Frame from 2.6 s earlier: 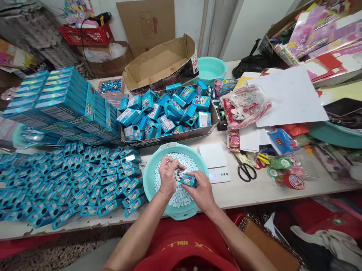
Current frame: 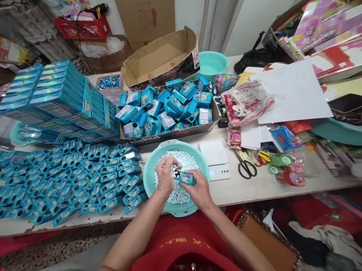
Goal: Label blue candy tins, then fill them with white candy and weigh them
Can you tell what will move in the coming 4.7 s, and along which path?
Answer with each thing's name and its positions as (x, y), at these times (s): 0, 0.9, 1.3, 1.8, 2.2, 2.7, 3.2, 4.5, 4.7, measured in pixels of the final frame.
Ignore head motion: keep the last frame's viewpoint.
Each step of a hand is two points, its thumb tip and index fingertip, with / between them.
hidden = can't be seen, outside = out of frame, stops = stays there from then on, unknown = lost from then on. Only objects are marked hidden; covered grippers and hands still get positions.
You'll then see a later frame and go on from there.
blue candy tin: (186, 178) (187, 176) (197, 171) (219, 150) stops
blue candy tin: hidden hidden hidden (144, 120) (164, 128) (197, 183) (198, 176) (186, 175) (187, 177)
left hand: (172, 156)/(175, 163) (177, 151)/(177, 158) (173, 157)/(173, 162) (159, 124)/(152, 120) (168, 134)/(165, 126) (179, 183)/(171, 175) (183, 174)/(180, 177) (176, 154)/(177, 160) (178, 156)/(181, 161)
right hand: (181, 181)/(183, 173) (183, 178)/(185, 170) (195, 175)/(198, 166) (217, 150)/(221, 146) (218, 158)/(228, 146) (191, 186)/(199, 179) (193, 178)/(199, 172) (181, 179)/(184, 171) (183, 178)/(185, 171)

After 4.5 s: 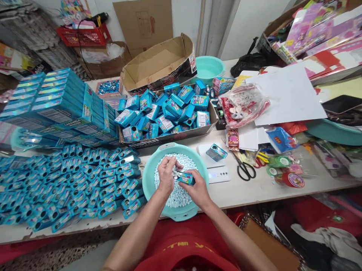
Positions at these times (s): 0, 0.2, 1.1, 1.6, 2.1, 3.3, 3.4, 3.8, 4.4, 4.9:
blue candy tin: (186, 178) (186, 180) (195, 181) (192, 176) (182, 183) (187, 180) (187, 180) (185, 179) (194, 181) (222, 186)
left hand: (175, 158)/(176, 164) (177, 160)/(179, 164) (187, 167)/(187, 166) (182, 184)/(179, 187) (170, 164)/(172, 167) (182, 158)/(180, 163) (175, 156)/(175, 160) (174, 165)/(177, 169) (177, 175)/(177, 176) (201, 157)/(202, 158)
right hand: (180, 182)/(183, 175) (182, 182)/(184, 175) (191, 184)/(196, 173) (189, 178)/(194, 170) (179, 186)/(180, 179) (183, 183)/(187, 175) (185, 183)/(188, 175) (185, 183)/(188, 176) (190, 185)/(195, 177) (221, 186)/(224, 180)

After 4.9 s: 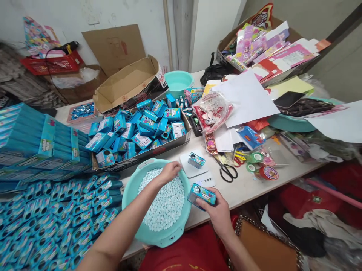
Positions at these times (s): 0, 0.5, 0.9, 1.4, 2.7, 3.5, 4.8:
blue candy tin: (196, 160) (196, 160) (197, 160) (156, 162) (118, 184) stops
blue candy tin: (202, 196) (219, 196) (229, 195) (218, 189) (198, 164) (198, 166) (198, 168)
left hand: (180, 169)/(182, 170) (190, 152)/(194, 151) (194, 160)/(197, 152) (155, 169)/(148, 160) (167, 196)/(167, 195) (166, 209)/(165, 209) (160, 191)/(160, 186)
right hand: (198, 198)/(203, 190) (216, 194)/(221, 189) (226, 193)/(232, 189) (213, 188)/(220, 181) (217, 180)/(218, 178) (194, 167)/(199, 161) (195, 170)/(200, 164)

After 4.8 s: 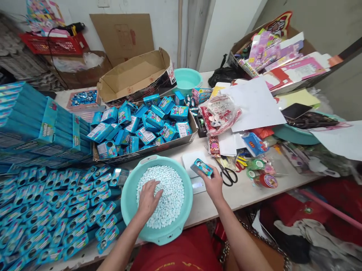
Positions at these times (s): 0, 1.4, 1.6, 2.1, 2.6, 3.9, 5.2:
blue candy tin: (202, 169) (201, 166) (201, 166) (179, 177) (174, 184) (123, 176) (123, 179)
blue candy tin: hidden hidden hidden hidden hidden (165, 133) (206, 192)
left hand: (161, 188)/(161, 183) (139, 180)/(134, 173) (142, 180)/(137, 172) (155, 169)/(166, 168) (160, 175)/(164, 174) (123, 180)/(119, 176) (182, 201)/(179, 201)
right hand: (199, 171)/(204, 166) (189, 200)/(191, 200) (199, 182)/(207, 177) (188, 179)/(183, 173) (183, 185)/(177, 179) (161, 133)/(170, 130) (217, 180)/(200, 176)

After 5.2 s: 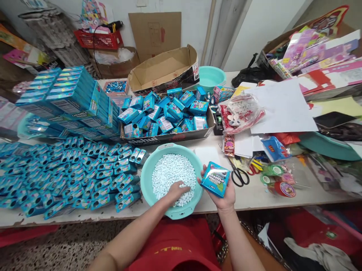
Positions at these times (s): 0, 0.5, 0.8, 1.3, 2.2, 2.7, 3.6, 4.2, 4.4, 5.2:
blue candy tin: (215, 179) (190, 183) (180, 181) (179, 181) (178, 178) (196, 171) (177, 180) (177, 178) (178, 176) (180, 176)
left hand: (190, 186)/(187, 186) (168, 163)/(169, 168) (166, 159)/(168, 163) (169, 157)/(170, 164) (171, 157)/(174, 163) (188, 182)/(188, 174) (167, 161)/(168, 164) (168, 155)/(169, 159) (168, 154)/(169, 162) (171, 152)/(172, 160)
right hand: (229, 170)/(211, 165) (188, 182)/(190, 174) (175, 183)/(179, 177) (173, 182)/(177, 175) (173, 180)/(176, 174) (191, 172)/(197, 166) (173, 181)/(176, 174) (173, 179)/(176, 172) stops

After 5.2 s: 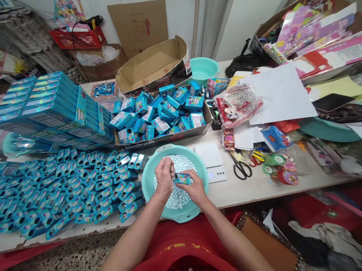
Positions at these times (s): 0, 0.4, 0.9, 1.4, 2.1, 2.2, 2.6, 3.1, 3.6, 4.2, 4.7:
blue candy tin: (182, 179) (184, 178) (192, 172) (214, 151) stops
blue candy tin: hidden hidden hidden (142, 131) (184, 185) (186, 185) (191, 187) (188, 182) (181, 185) (179, 184) (178, 183)
left hand: (170, 156)/(173, 165) (172, 159)/(175, 167) (174, 167)/(176, 170) (156, 129)/(150, 125) (173, 180)/(174, 172) (170, 174)/(171, 168) (186, 203)/(185, 194) (175, 176)/(172, 182) (168, 162)/(170, 167) stops
right hand: (176, 182)/(180, 174) (178, 181)/(181, 172) (189, 176)/(192, 167) (211, 149)/(215, 146) (183, 186)/(184, 175) (183, 190)/(187, 182) (187, 189)/(193, 182) (186, 185)/(190, 178) (178, 187)/(180, 180) (177, 186)/(179, 178) (175, 185)/(177, 178)

